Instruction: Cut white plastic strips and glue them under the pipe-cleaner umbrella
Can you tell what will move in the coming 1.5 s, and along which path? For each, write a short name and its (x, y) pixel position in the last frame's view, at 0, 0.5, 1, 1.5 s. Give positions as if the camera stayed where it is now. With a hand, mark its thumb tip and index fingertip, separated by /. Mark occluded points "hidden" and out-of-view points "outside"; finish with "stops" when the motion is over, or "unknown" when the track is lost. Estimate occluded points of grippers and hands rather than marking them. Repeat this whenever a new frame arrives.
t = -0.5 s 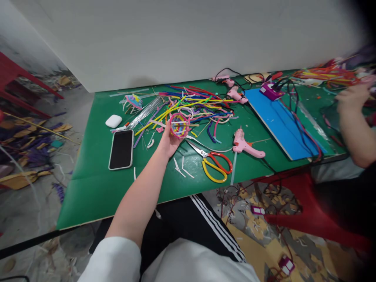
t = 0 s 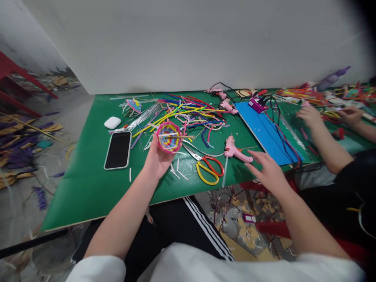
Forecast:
pink-rimmed pipe-cleaner umbrella: (169, 138) (151, 142) (146, 141) (146, 144)
pink hot glue gun: (233, 150) (239, 141) (263, 115) (208, 121)
left hand: (155, 131)/(172, 129) (132, 137)/(151, 133) (128, 137)/(146, 133) (128, 141)/(147, 135)
right hand: (246, 168)/(247, 156) (241, 150)/(240, 144) (248, 122)/(247, 120) (213, 132)/(202, 136)

